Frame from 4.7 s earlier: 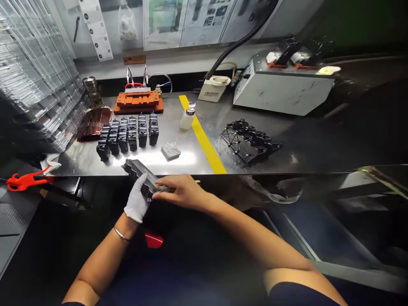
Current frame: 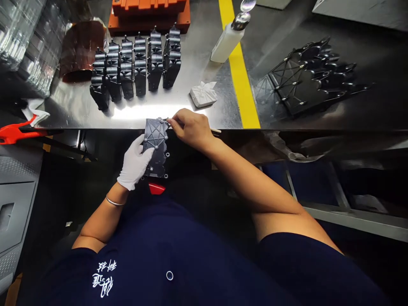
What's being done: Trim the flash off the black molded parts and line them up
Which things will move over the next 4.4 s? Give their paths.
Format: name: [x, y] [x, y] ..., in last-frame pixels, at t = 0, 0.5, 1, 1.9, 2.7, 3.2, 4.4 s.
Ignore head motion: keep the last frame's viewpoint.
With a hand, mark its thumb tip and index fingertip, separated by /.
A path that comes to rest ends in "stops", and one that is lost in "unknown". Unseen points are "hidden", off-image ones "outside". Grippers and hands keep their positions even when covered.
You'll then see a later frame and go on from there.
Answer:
black molded plastic part: [156, 148] [155, 147] [156, 148] [156, 148] [157, 148] [167, 168] [128, 166]
slim trimming knife: [194, 126] [199, 119] [199, 134] [199, 133] [194, 152] [186, 148] [152, 170]
left hand: [155, 147]/[148, 134] [155, 147]/[150, 133] [154, 147]/[149, 134] [153, 148]/[149, 135] [154, 148]/[150, 135] [155, 179]/[161, 161] [127, 160]/[128, 151]
right hand: [169, 120]/[172, 122] [169, 117]/[174, 120] [172, 136]/[176, 139] [171, 135]/[176, 137] [172, 141]/[176, 148] [169, 157]/[175, 154] [150, 169]/[146, 170]

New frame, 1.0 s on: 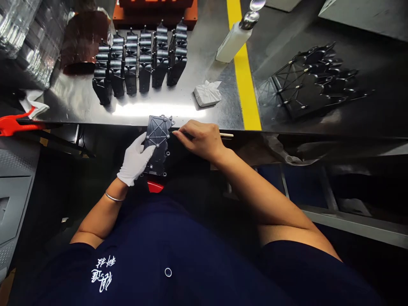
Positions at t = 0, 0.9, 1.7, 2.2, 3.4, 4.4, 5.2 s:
black molded plastic part: [158, 145] [159, 145] [159, 146] [169, 166] [130, 162] [129, 148] [75, 166]
slim trimming knife: [203, 133] [203, 132] [197, 152] [190, 146] [154, 167] [171, 165] [159, 160]
left hand: [157, 145]/[152, 132] [156, 145]/[151, 132] [156, 146]/[153, 133] [157, 177]/[163, 159] [129, 157]/[130, 148] [133, 149]/[140, 143] [115, 148]/[102, 133]
right hand: [175, 134]/[179, 137] [174, 133]/[179, 135] [175, 139]/[178, 146] [172, 155]/[177, 153] [153, 167]/[148, 168] [150, 163]/[155, 146] [156, 159]/[154, 160]

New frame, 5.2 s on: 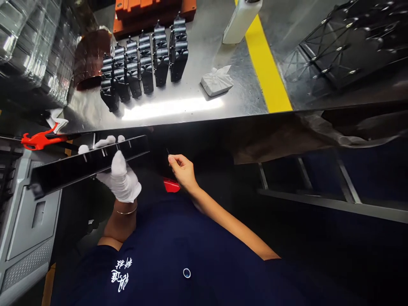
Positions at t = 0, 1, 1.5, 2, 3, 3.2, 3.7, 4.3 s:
black molded plastic part: [89, 167] [139, 151] [148, 155] [151, 177] [161, 181] [160, 182] [155, 160] [164, 168]
slim trimming knife: [171, 158] [174, 161] [175, 167] [192, 147] [188, 143] [188, 150] [199, 144] [211, 156]
left hand: [123, 148]/[110, 135] [136, 146]/[142, 146] [153, 151]/[145, 138] [152, 172]/[158, 164] [164, 178]/[168, 166] [165, 177]/[168, 162] [161, 171]/[149, 155] [166, 184]/[151, 158]
right hand: [167, 157]/[165, 159] [168, 162]/[164, 159] [167, 168]/[164, 167] [181, 150]/[179, 148] [180, 141]/[174, 145] [177, 148]/[171, 151] [191, 146]/[184, 153] [179, 178]/[199, 167]

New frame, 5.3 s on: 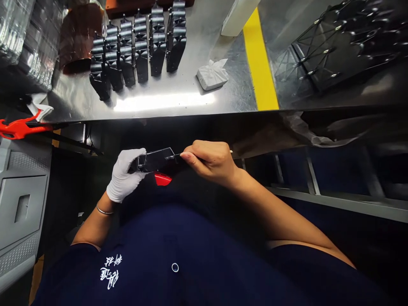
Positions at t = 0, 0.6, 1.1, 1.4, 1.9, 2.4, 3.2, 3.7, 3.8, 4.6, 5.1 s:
black molded plastic part: [156, 162] [156, 171] [155, 173] [156, 173] [156, 175] [155, 174] [152, 147] [141, 151] [141, 152] [145, 155] [137, 156]
slim trimming knife: [204, 154] [195, 167] [193, 154] [190, 157] [189, 163] [188, 164] [193, 144] [178, 148] [175, 148] [180, 151] [178, 169]
left hand: [148, 168]/[143, 152] [149, 175]/[158, 165] [149, 173]/[155, 160] [151, 169]/[157, 159] [152, 172]/[159, 160] [152, 170]/[157, 159] [135, 156]/[135, 150] [136, 148]/[140, 140] [137, 150]/[141, 141] [140, 150]/[147, 146] [141, 168]/[141, 151]
right hand: [182, 154]/[186, 161] [180, 174]/[206, 176] [171, 188]/[184, 169] [170, 180]/[182, 164] [174, 185]/[186, 168] [175, 182]/[193, 172] [181, 141]/[188, 156] [178, 140]/[166, 149] [174, 143]/[166, 146] [172, 151]/[172, 153] [175, 170]/[173, 174]

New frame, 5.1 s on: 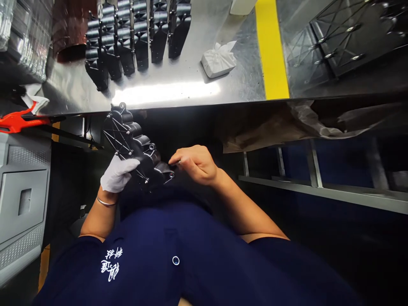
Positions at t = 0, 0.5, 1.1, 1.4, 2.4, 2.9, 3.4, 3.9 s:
black molded plastic part: [136, 149] [137, 150] [138, 151] [140, 152] [155, 164] [136, 144] [144, 147] [134, 149]
slim trimming knife: [178, 162] [172, 163] [178, 165] [179, 159] [198, 140] [182, 147] [188, 144] [171, 148]
left hand: [140, 161]/[139, 144] [137, 160]/[141, 141] [140, 157]/[143, 146] [140, 153]/[144, 149] [154, 156]/[174, 163] [140, 144]/[141, 140] [138, 146]/[142, 134] [137, 157]/[135, 138]
right hand: [175, 163]/[173, 167] [173, 164]/[174, 172] [164, 188]/[178, 172] [164, 178]/[178, 165] [178, 152]/[174, 126] [169, 141]/[168, 135] [164, 142]/[166, 147] [169, 150]/[166, 152]

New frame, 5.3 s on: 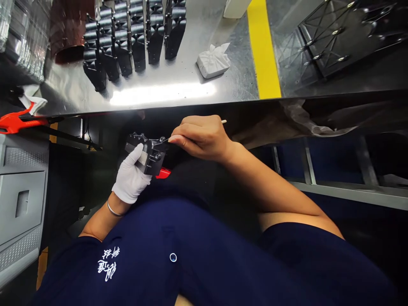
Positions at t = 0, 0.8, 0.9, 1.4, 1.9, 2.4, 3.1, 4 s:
black molded plastic part: [148, 153] [140, 144] [139, 144] [138, 144] [144, 148] [137, 149] [140, 149] [141, 154]
slim trimming knife: [196, 131] [177, 131] [176, 132] [170, 145] [174, 148] [173, 148] [175, 147] [180, 135]
left hand: [140, 147]/[142, 137] [130, 142]/[132, 135] [130, 144]/[132, 134] [133, 145]/[137, 134] [135, 147]/[140, 134] [134, 147]/[138, 131] [137, 147]/[139, 132] [143, 151]/[143, 135]
right hand: [168, 140]/[175, 142] [168, 132]/[164, 141] [165, 133]/[163, 143] [168, 138]/[160, 150] [173, 139]/[163, 149] [167, 148]/[163, 153] [169, 148]/[164, 153] [175, 129]/[169, 140]

